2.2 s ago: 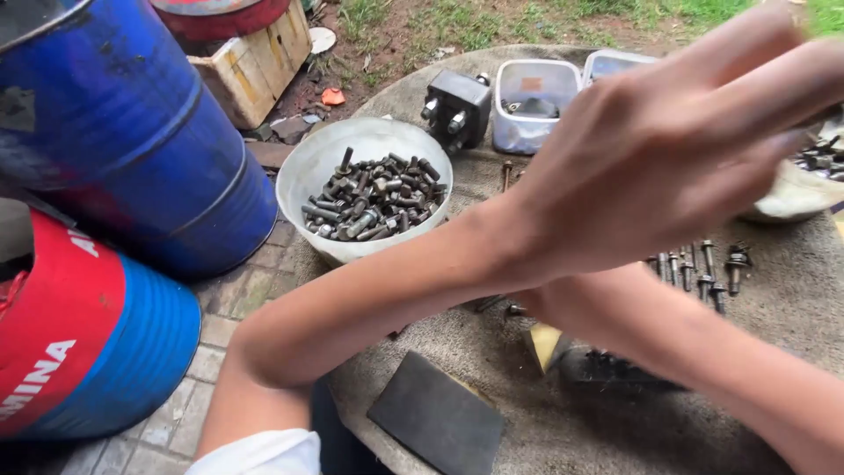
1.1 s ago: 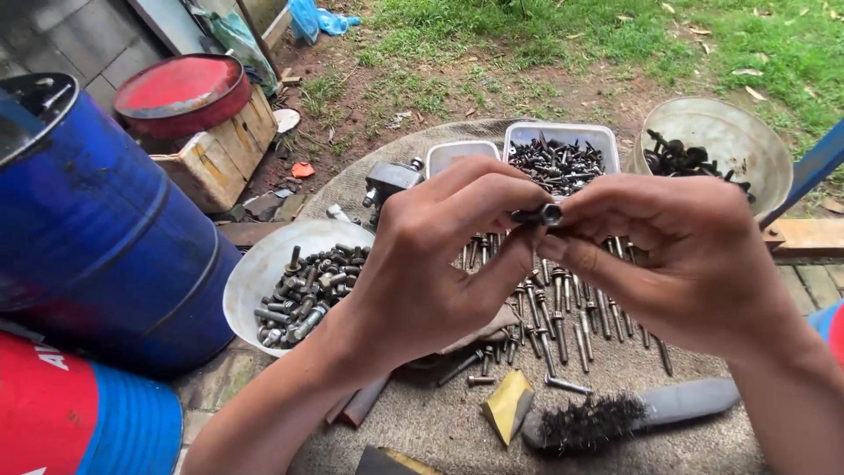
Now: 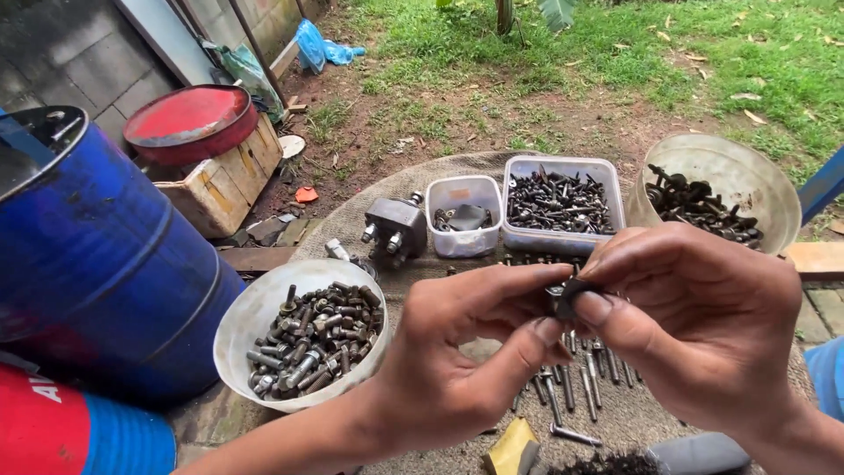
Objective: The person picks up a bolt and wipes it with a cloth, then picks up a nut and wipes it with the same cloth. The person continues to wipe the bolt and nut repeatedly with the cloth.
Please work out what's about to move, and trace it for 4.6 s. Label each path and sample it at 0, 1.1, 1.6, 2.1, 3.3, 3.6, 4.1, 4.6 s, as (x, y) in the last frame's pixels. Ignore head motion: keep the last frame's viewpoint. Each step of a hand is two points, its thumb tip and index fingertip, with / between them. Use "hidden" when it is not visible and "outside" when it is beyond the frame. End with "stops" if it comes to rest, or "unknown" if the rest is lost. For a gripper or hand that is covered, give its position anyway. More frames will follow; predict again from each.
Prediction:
hex-head steel bolt: (555, 296) (551, 324) (547, 328) (549, 329) (531, 303) (518, 299) (506, 285) (519, 289)
small dark piece of sandpaper: (571, 298) (573, 329) (570, 330) (577, 327) (550, 282) (551, 282) (556, 321) (548, 336)
left hand: (558, 332)/(567, 272) (550, 361)/(567, 310) (546, 361)/(567, 314) (542, 363)/(563, 316) (533, 340)/(531, 287) (524, 323)/(526, 293) (511, 308)/(520, 292) (521, 318)/(536, 289)
right hand: (587, 297)/(592, 274) (578, 324)/(594, 314) (578, 324)/(592, 318) (581, 326)/(596, 318) (561, 338)/(548, 305) (558, 336)/(550, 298) (567, 330)/(554, 314) (562, 340)/(569, 325)

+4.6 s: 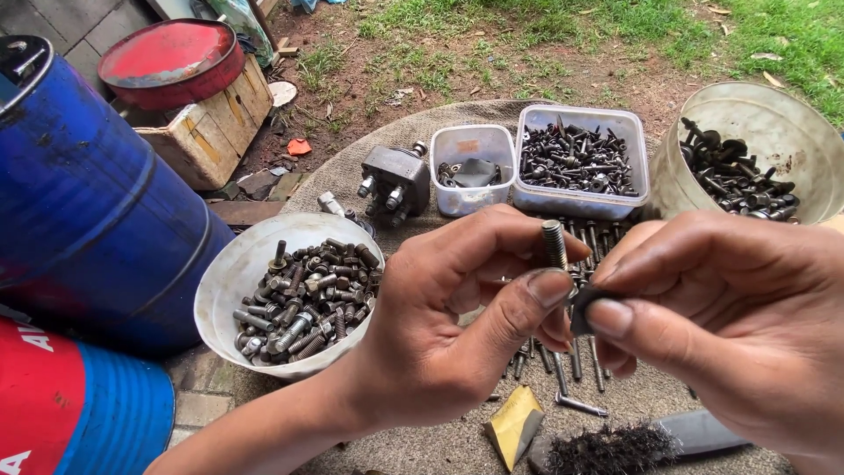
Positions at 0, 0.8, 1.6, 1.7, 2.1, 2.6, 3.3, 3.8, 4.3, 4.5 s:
hex-head steel bolt: (558, 253) (570, 272) (527, 233) (540, 239) (539, 238) (517, 232) (552, 285) (545, 256) (563, 279) (570, 286)
small dark piece of sandpaper: (584, 309) (592, 336) hidden hidden hidden hidden hidden hidden hidden hidden
grey-olive cloth rag: (463, 298) (463, 298) (463, 298) (463, 298) (469, 302) (542, 323) (599, 380) (610, 361) (580, 378) (616, 379)
left hand: (562, 289)/(577, 254) (573, 305)/(591, 278) (537, 263)/(539, 223) (547, 267)/(549, 231) (546, 269)/(548, 234) (522, 254)/(523, 226) (552, 297)/(560, 266) (554, 278)/(558, 256) (557, 286)/(575, 258) (568, 297)/(580, 262)
right hand: (601, 315)/(611, 297) (612, 327)/(636, 317) (502, 359)/(509, 330) (504, 365)/(500, 314) (479, 384)/(443, 275) (566, 262)/(549, 243) (604, 294)/(626, 258) (634, 273)/(643, 244) (596, 302)/(575, 250) (608, 279)/(576, 265)

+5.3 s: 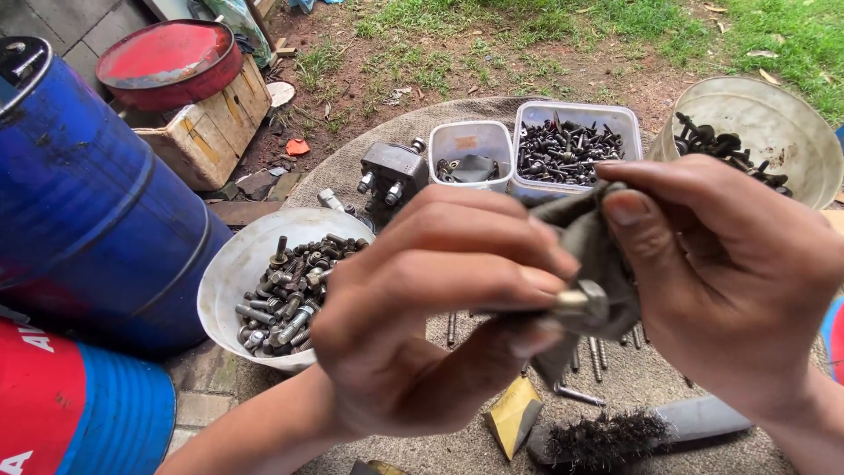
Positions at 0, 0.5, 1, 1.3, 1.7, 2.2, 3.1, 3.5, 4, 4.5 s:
hex-head steel bolt: (564, 305) (545, 219) (539, 211) (529, 243) hidden hidden (591, 195) (606, 225) (628, 269) (610, 221)
grey-olive cloth rag: (588, 264) (554, 335) (576, 252) (593, 258) (573, 318) (572, 319) (615, 221) (567, 263) (578, 271) (577, 253)
left hand: (535, 318)/(536, 277) (522, 247)/(521, 216) (522, 229)/(520, 203) (549, 260)/(548, 229) (552, 293)/(567, 269) (563, 292)/(566, 265) (574, 289)/(532, 254) (547, 261)/(553, 218) (547, 274)/(567, 227) (565, 311)/(575, 293)
right hand: (618, 198)/(615, 168) (588, 245)/(570, 188) (640, 222)/(631, 164) (597, 264)/(636, 217) (602, 272)/(630, 231) (604, 304)/(650, 235) (643, 248)/(700, 174) (584, 272)/(599, 211) (616, 286)/(649, 239) (612, 240)/(608, 198)

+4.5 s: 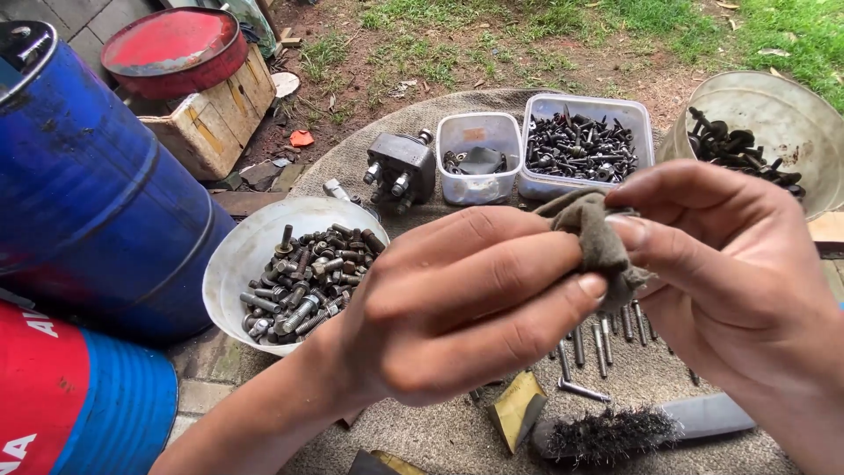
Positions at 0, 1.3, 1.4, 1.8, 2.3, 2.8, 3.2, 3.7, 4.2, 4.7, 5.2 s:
hex-head steel bolt: (622, 215) (601, 272) (599, 272) (596, 254) (575, 241) (548, 255) (472, 200) (516, 199) (521, 188) (501, 164) (573, 218)
grey-olive cloth rag: (593, 244) (618, 271) (623, 271) (633, 264) (606, 257) (587, 258) (485, 232) (519, 259) (561, 313) stops
left hand: (580, 303)/(590, 285) (538, 388)/(566, 378) (542, 385)/(563, 374) (571, 281)/(575, 222) (532, 263)/(541, 233) (533, 270)/(540, 254) (474, 197)/(460, 164) (500, 221)/(500, 210) (515, 212)/(514, 203) (516, 182)/(522, 181) (563, 246)/(563, 223)
right hand: (624, 234)/(621, 192) (631, 292)/(705, 283) (629, 294)/(713, 289) (621, 279)/(656, 258) (655, 283)/(705, 240) (610, 304)/(661, 268) (557, 224)/(574, 158) (475, 409)/(486, 376) (482, 377)/(485, 365) (459, 387)/(459, 382) (528, 328)/(510, 304)

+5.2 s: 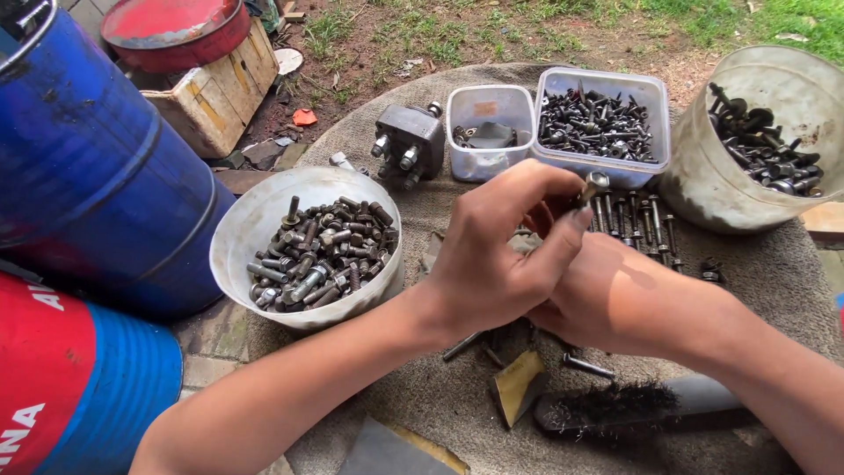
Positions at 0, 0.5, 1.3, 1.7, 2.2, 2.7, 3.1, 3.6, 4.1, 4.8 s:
hex-head steel bolt: (591, 189) (603, 164) (565, 223) (562, 225) (571, 213) (640, 161) (616, 159) (624, 169) (621, 165) (620, 161)
small dark piece of sandpaper: hidden (635, 174) (605, 216) (594, 228) (600, 221) (662, 179) (637, 187) (649, 181) (651, 180) (640, 185)
left hand: (580, 217)/(580, 194) (588, 196)/(595, 173) (563, 241)/(570, 223) (561, 240)/(565, 222) (569, 226)/(571, 213) (639, 175)/(649, 160) (608, 178)/(611, 162) (617, 186)/(626, 164) (615, 184)/(619, 162) (614, 179)/(619, 157)
right hand: (536, 305)/(519, 281) (630, 199)/(639, 159) (603, 222)/(605, 206) (596, 232)/(593, 216) (596, 224)/(601, 204) (687, 163)/(698, 138) (643, 191)/(660, 163) (654, 186)/(677, 163) (654, 184)/(672, 166) (654, 188)/(673, 168)

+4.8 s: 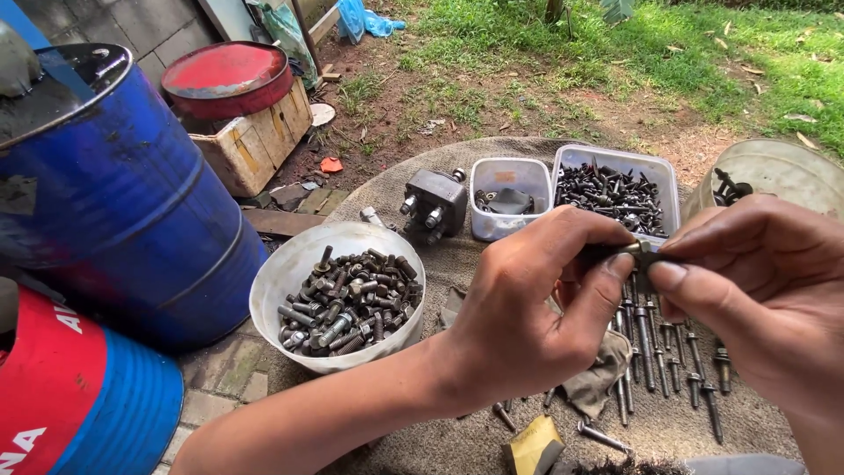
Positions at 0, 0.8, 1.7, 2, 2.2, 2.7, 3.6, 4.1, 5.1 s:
hex-head steel bolt: (630, 248) (640, 268) (651, 303) (648, 303) (652, 306) (656, 306) (651, 303) (658, 295) (703, 296)
small dark piece of sandpaper: (650, 265) (650, 280) (675, 305) (673, 316) (673, 326) (667, 304) (672, 316) (669, 315) (724, 312)
left hand: (626, 264)/(629, 245) (634, 281)/(633, 273) (644, 318)/(632, 307) (639, 320)/(628, 316) (643, 322)/(632, 318) (641, 318)/(629, 314) (644, 318)/(629, 317) (651, 312)/(637, 310) (700, 314)/(685, 306)
right hand: (663, 269)/(680, 252) (653, 276)/(672, 264) (676, 299)/(699, 300) (682, 309)/(716, 315) (682, 309)/(720, 321) (672, 295)/(698, 301) (681, 306)/(713, 314) (681, 308)/(711, 317) (750, 303)/(781, 298)

